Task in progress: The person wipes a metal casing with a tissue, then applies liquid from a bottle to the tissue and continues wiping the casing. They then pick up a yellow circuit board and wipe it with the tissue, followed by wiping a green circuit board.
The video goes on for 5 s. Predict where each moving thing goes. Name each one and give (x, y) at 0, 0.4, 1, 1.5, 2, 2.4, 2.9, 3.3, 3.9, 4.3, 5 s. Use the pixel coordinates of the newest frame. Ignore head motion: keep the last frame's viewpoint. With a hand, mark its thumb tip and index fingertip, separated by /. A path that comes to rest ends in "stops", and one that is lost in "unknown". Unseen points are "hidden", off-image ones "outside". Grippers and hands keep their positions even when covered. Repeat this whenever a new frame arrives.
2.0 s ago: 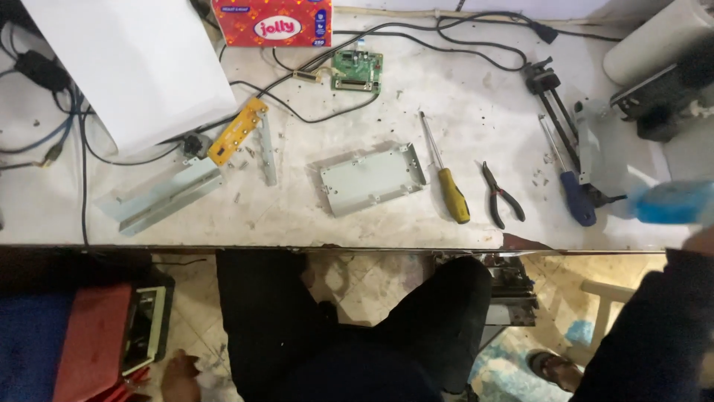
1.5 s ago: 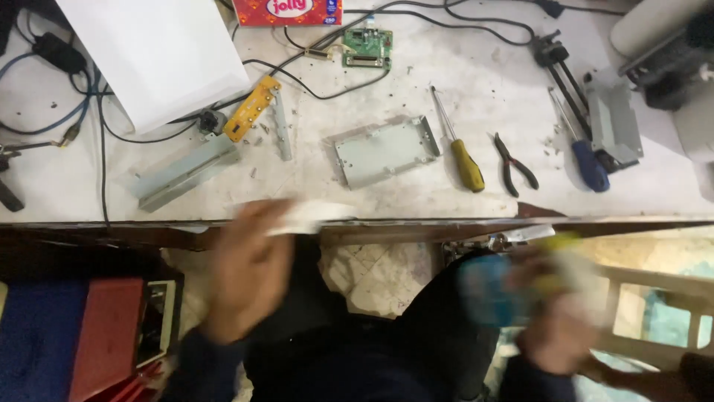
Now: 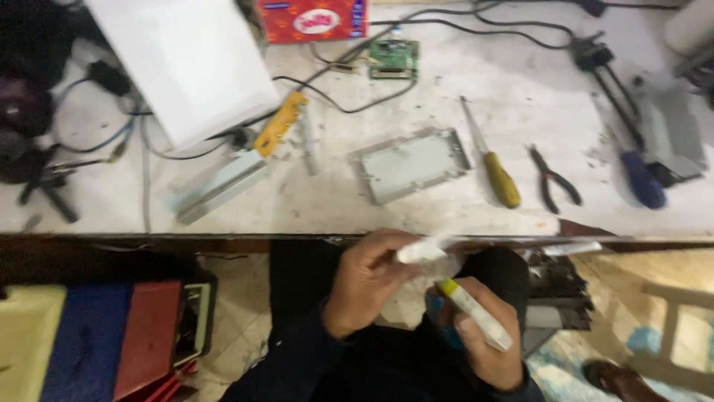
spray bottle with blue liquid: (460, 317) (459, 307) (470, 315) (482, 313) (484, 314) (489, 306) outside outside outside stops
white tissue: (426, 252) (453, 257) (448, 258) (446, 241) (451, 243) (454, 242) (105, 209) (236, 232) (451, 274) (471, 291) (498, 270)
left hand: (421, 267)/(416, 244) (428, 273)/(440, 248) (430, 275)/(449, 259) (428, 267)/(438, 238) (432, 262)/(442, 236) (434, 262)/(445, 237) (148, 202)/(119, 197) (223, 233)/(223, 224) (432, 272)/(430, 268) (434, 260)/(425, 246) (432, 192)/(417, 136)
right hand: (462, 310)/(439, 295) (465, 297)/(450, 283) (456, 310)/(447, 291) (465, 304)/(456, 303) (460, 307)/(456, 301) (466, 305)/(458, 289) outside outside (519, 313)/(497, 247) (482, 285)/(467, 271) (506, 280)/(493, 264)

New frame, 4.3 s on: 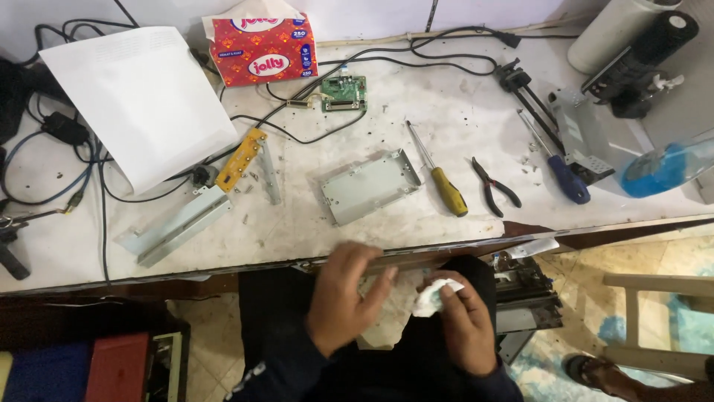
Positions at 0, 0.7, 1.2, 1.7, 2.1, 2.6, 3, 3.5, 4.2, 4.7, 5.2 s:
white tissue: (435, 296) (457, 273) (408, 196) (460, 193) (457, 192) (365, 218) (346, 241) (363, 203) (356, 246) (357, 246) (385, 180)
flat grey metal casing: (369, 185) (375, 181) (378, 183) (368, 174) (362, 193) (363, 196) (364, 202) (366, 208) (347, 197) (350, 194) (362, 222)
left hand: (392, 269)/(384, 257) (389, 208)/(367, 157) (376, 210)/(381, 161) (368, 205)/(360, 153) (339, 185)/(362, 154) (323, 185)/(350, 172) (346, 183)/(339, 166) (333, 194)/(357, 176) (309, 183)/(328, 153) (332, 186)/(350, 185) (354, 199)/(361, 187)
right hand: (444, 288)/(430, 278) (464, 281)/(452, 267) (417, 209)/(411, 187) (451, 192)/(454, 186) (463, 193)/(456, 183) (370, 226)/(365, 213) (360, 243)/(344, 239) (371, 219)/(361, 215) (355, 261)/(352, 251) (351, 248)/(349, 237) (389, 184)/(386, 176)

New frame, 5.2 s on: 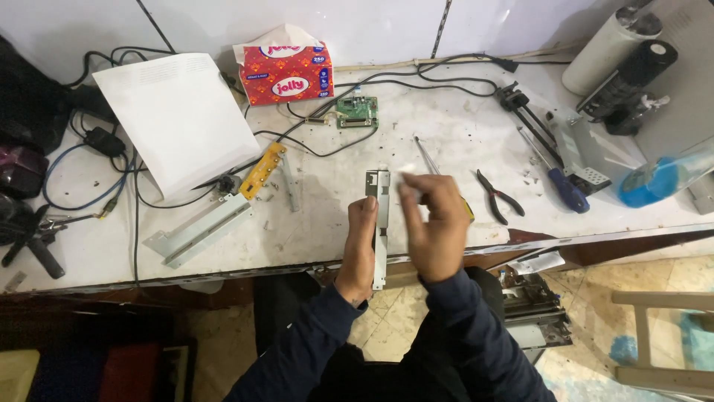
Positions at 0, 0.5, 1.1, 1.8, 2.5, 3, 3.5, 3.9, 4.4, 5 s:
white tissue: (402, 183) (411, 158) (373, 190) (434, 238) (380, 217) (449, 167) (414, 182) (399, 223) (432, 181) (422, 247)
flat grey metal casing: (378, 226) (386, 234) (375, 214) (350, 189) (364, 204) (370, 220) (382, 228) (370, 227) (373, 234) (372, 235)
left hand: (373, 201)/(377, 194) (376, 212)/(372, 202) (349, 180)/(355, 175) (326, 172)/(371, 158) (373, 210)/(393, 200) (374, 210)/(401, 192) (381, 200)/(389, 198) (366, 193)/(373, 194) (367, 208)/(377, 204) (360, 210)/(374, 196)
right hand: (405, 188)/(402, 180) (410, 173)/(410, 165) (384, 202)/(380, 191) (435, 245)/(436, 232) (388, 223)/(378, 222) (448, 181)/(448, 174) (421, 195)/(422, 184) (406, 233)/(408, 230) (436, 193)/(435, 188) (432, 241)/(426, 232)

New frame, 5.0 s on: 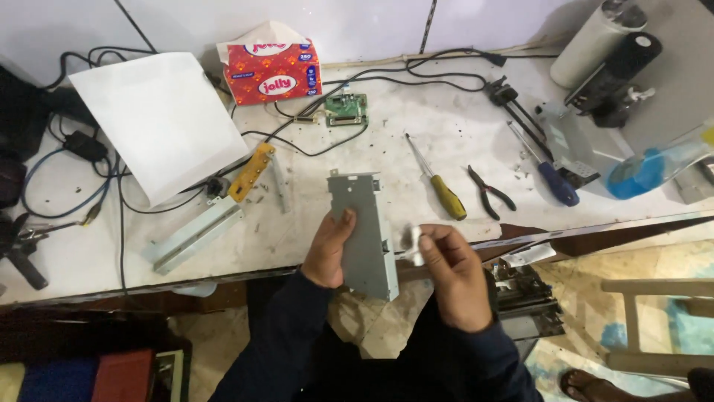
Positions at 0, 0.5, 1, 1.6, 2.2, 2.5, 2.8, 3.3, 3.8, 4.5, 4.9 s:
white tissue: (413, 246) (399, 253) (403, 233) (361, 234) (359, 201) (362, 205) (358, 205) (394, 182) (436, 176) (424, 267) (392, 238)
flat grey metal casing: (363, 234) (385, 220) (357, 215) (362, 212) (355, 224) (360, 228) (363, 226) (375, 218) (370, 199) (344, 212) (329, 202)
left hand: (348, 210)/(363, 194) (372, 205)/(381, 186) (304, 199)/(384, 169) (301, 201)/(394, 197) (329, 210)/(351, 180) (324, 216)/(361, 191) (332, 205)/(360, 181) (345, 223)/(388, 200) (355, 226)/(368, 151) (307, 213)/(358, 183) (286, 197)/(347, 184)
right hand: (422, 240)/(416, 231) (384, 256)/(384, 248) (404, 254)/(401, 237) (364, 255)/(367, 248) (356, 213)/(350, 206) (357, 220)/(353, 209) (364, 211)/(353, 206) (407, 195)/(392, 180) (444, 186)/(438, 175) (429, 255)/(420, 258) (364, 327)/(373, 321)

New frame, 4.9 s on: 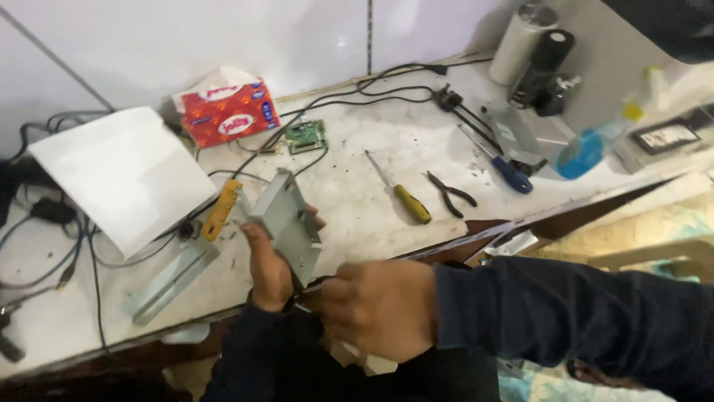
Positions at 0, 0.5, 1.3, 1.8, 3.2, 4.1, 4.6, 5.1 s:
white tissue: (348, 251) (311, 227) (330, 248) (354, 219) (321, 214) (334, 208) (389, 204) (338, 258)
flat grey metal casing: (288, 227) (304, 227) (312, 210) (299, 212) (311, 217) (313, 218) (315, 223) (329, 240)
left hand: (243, 230)/(305, 207) (245, 216)/(257, 197) (258, 207)/(337, 195) (244, 208)/(318, 186) (282, 229)/(316, 179) (290, 238)/(310, 182) (290, 193)/(299, 189) (307, 190)/(329, 205)
right hand: (333, 340)/(344, 333) (328, 243)/(316, 234) (328, 266)/(324, 271) (361, 225)/(355, 215) (327, 225)/(320, 218) (340, 202)/(338, 198) (396, 209)/(395, 193) (349, 266)/(341, 252)

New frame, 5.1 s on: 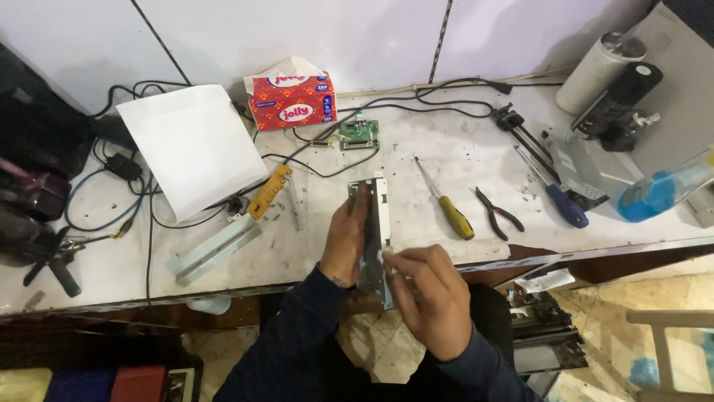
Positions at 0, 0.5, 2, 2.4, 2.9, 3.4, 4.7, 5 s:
white tissue: (385, 258) (405, 192) (432, 189) (443, 214) (408, 201) (386, 196) (403, 221) (398, 233)
flat grey metal casing: (374, 239) (381, 257) (364, 211) (370, 168) (363, 180) (356, 175) (386, 203) (391, 202)
left hand: (363, 186)/(379, 206) (376, 197)/(396, 205) (337, 174)/(378, 159) (339, 137)/(371, 122) (328, 152)/(340, 161) (323, 156)/(326, 158) (382, 176)/(406, 190) (383, 167)/(405, 186)
right hand: (393, 268)/(389, 252) (412, 199)/(412, 193) (435, 190)/(435, 180) (446, 215)/(448, 206) (407, 204)/(403, 195) (390, 203)/(393, 192) (416, 217)/(406, 211) (401, 234)/(403, 230)

